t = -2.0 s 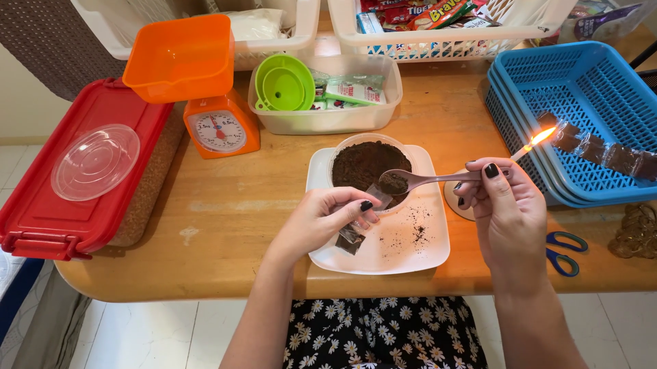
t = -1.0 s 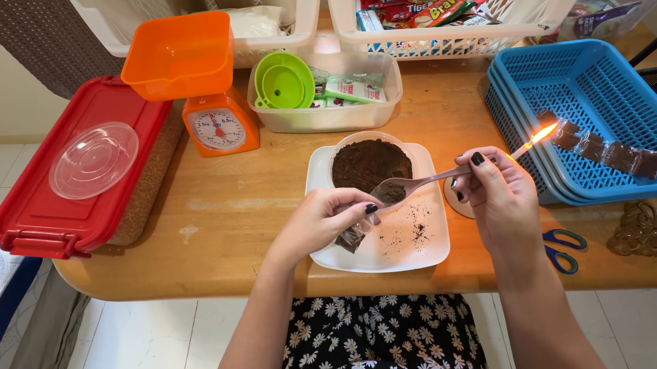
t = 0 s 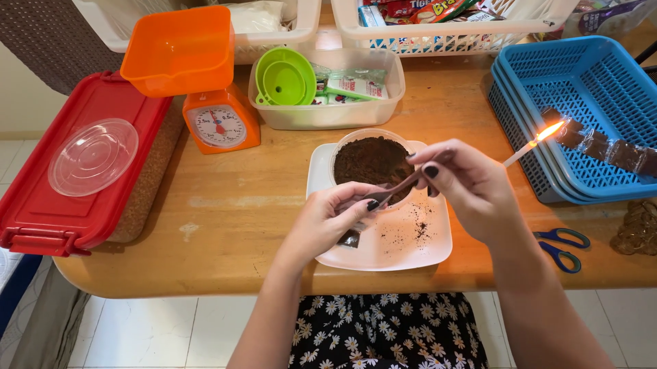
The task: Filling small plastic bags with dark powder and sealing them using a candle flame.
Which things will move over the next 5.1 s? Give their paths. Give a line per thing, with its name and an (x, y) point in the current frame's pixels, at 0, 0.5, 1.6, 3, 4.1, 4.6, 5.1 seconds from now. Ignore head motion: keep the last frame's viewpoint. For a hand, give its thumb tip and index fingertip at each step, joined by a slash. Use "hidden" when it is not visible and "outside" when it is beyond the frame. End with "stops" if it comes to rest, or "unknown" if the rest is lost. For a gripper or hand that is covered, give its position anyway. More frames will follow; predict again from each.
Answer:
pink plastic spoon: (409, 181) (419, 193) (391, 178) (396, 182) stops
strip of clear powder-filled sachets: (354, 225) (359, 225) (360, 219) (414, 255) (402, 252) (407, 248) (417, 251)
left hand: (373, 207)/(382, 194) (363, 204)/(379, 193) (357, 201)/(371, 187) (403, 235)/(411, 229) (404, 222)/(413, 206) (402, 226)/(408, 196) (402, 230)/(391, 206)
right hand: (434, 162)/(419, 154) (456, 190)/(435, 185) (398, 217)/(396, 194) (442, 242)/(428, 219) (399, 245)/(399, 239) (436, 223)/(432, 220) (448, 237)/(446, 234)

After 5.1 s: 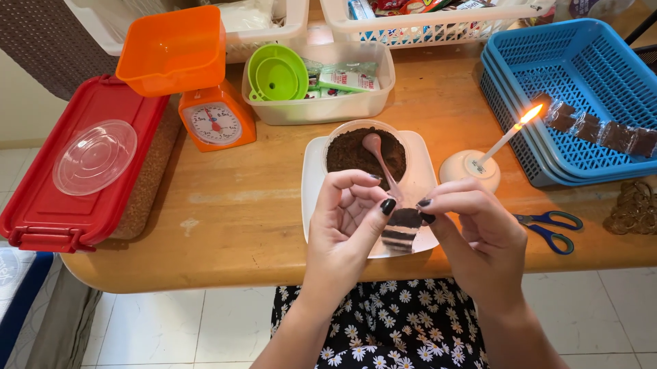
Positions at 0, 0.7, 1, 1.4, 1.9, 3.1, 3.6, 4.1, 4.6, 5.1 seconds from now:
strip of clear powder-filled sachets: (402, 228) (420, 236) (424, 248) (428, 250) (430, 246) (417, 256) (416, 258) (417, 258) (420, 261) (422, 261)
left hand: (388, 207)/(376, 185) (404, 226)/(402, 204) (408, 233)/(416, 228) (414, 239)/(424, 227) (415, 246)/(418, 236) (405, 244)/(409, 241) (404, 247)/(410, 244) (409, 248)/(410, 241) (404, 255)/(409, 251) (410, 253)/(412, 254)
right hand: (433, 214)/(430, 211) (446, 229)/(448, 217) (457, 236)/(457, 229) (451, 241)/(457, 232) (450, 238)/(449, 238) (448, 242)/(434, 224) (434, 243)/(430, 243) (428, 243)/(426, 246) (431, 251)/(431, 256) (445, 251)/(444, 256)

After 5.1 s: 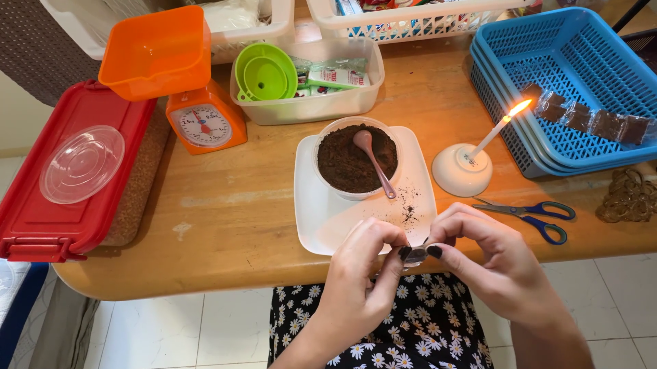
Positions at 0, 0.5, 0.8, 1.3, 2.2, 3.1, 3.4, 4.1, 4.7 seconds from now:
strip of clear powder-filled sachets: (415, 257) (426, 255) (438, 241) (466, 234) (491, 169) (488, 162) (490, 163) (506, 161) (510, 160)
left hand: (401, 250)/(403, 251) (415, 236)/(416, 239) (428, 219)/(429, 222) (451, 211)/(455, 194) (497, 138)/(496, 138) (487, 137)/(485, 138) (495, 134)/(493, 136) (519, 132)/(515, 136) (525, 133)/(520, 137)
right hand: (438, 246)/(437, 251) (456, 256)/(434, 219) (457, 238)/(450, 228) (488, 226)/(487, 217) (506, 149)/(504, 147) (503, 141)/(498, 146) (507, 143)/(503, 148) (524, 142)/(517, 149) (531, 142)/(524, 150)

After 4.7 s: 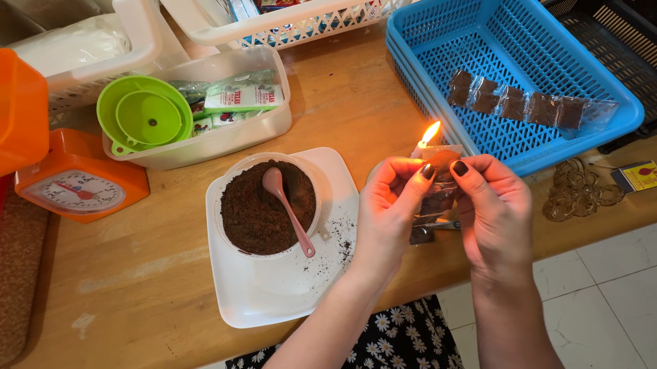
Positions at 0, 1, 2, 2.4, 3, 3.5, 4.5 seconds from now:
strip of clear powder-filled sachets: (435, 195) (413, 198) (418, 288) (380, 349) (351, 346) outside (545, 277)
left hand: (441, 171)/(439, 170) (405, 169)/(407, 167) (393, 296)/(405, 257) (361, 350)/(365, 304) (349, 366)/(367, 344) outside/(367, 341) (190, 332)/(191, 303)
right hand: (457, 166)/(452, 174) (433, 165)/(428, 173) (465, 299)/(436, 245) (397, 315)/(392, 314) (379, 320)/(373, 318) (385, 344)/(373, 331) (572, 233)/(567, 212)

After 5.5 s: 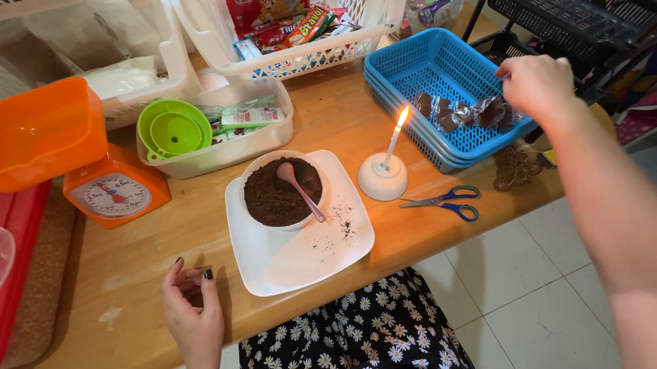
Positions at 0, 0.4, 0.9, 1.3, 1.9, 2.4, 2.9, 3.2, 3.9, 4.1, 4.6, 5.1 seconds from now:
strip of clear powder-filled sachets: (474, 115) (467, 118) (449, 77) (478, 119) (475, 119) (465, 124) (463, 125) (466, 105) (497, 100) (497, 102) (443, 97) (443, 99)
strip of clear powder-filled sachets: (464, 112) (464, 112) (464, 112) (464, 112) (464, 112) (464, 112) (466, 110) (471, 96) (491, 73) (483, 94) (424, 103) (425, 108)
right hand: (513, 80)/(496, 77) (482, 105)/(487, 102) (485, 71)/(491, 64) (497, 125)/(511, 95) (500, 126)/(508, 120) (489, 127)/(492, 112) (488, 126)/(474, 117) (496, 106)/(480, 88) (549, 55)/(511, 40) (533, 49)/(504, 53) (449, 48)/(437, 14) (530, 161)/(519, 160)

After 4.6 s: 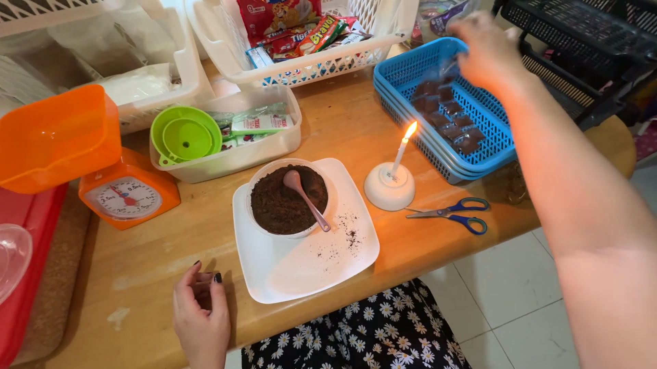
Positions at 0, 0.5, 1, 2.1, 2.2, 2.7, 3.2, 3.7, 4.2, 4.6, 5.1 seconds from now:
pink plastic spoon: (307, 199) (307, 199) (307, 199) (307, 199) (307, 200) (322, 187) (316, 205) (309, 240) (311, 216) (319, 200) (323, 192)
left hand: (215, 282)/(200, 266) (213, 282)/(202, 267) (212, 285)/(202, 269) (237, 268)/(208, 259) (229, 270)/(201, 262) (235, 273)/(214, 261) (233, 273)/(219, 263) stops
right hand: (461, 60)/(449, 27) (542, 179)/(531, 178) (454, 240)/(451, 234) (343, 232)/(332, 220) (331, 226)/(310, 219) (334, 193)/(321, 189) (325, 216)/(310, 211) (321, 255)/(310, 253) (314, 225)/(304, 224) (330, 210)/(318, 209) (333, 199)/(320, 199)

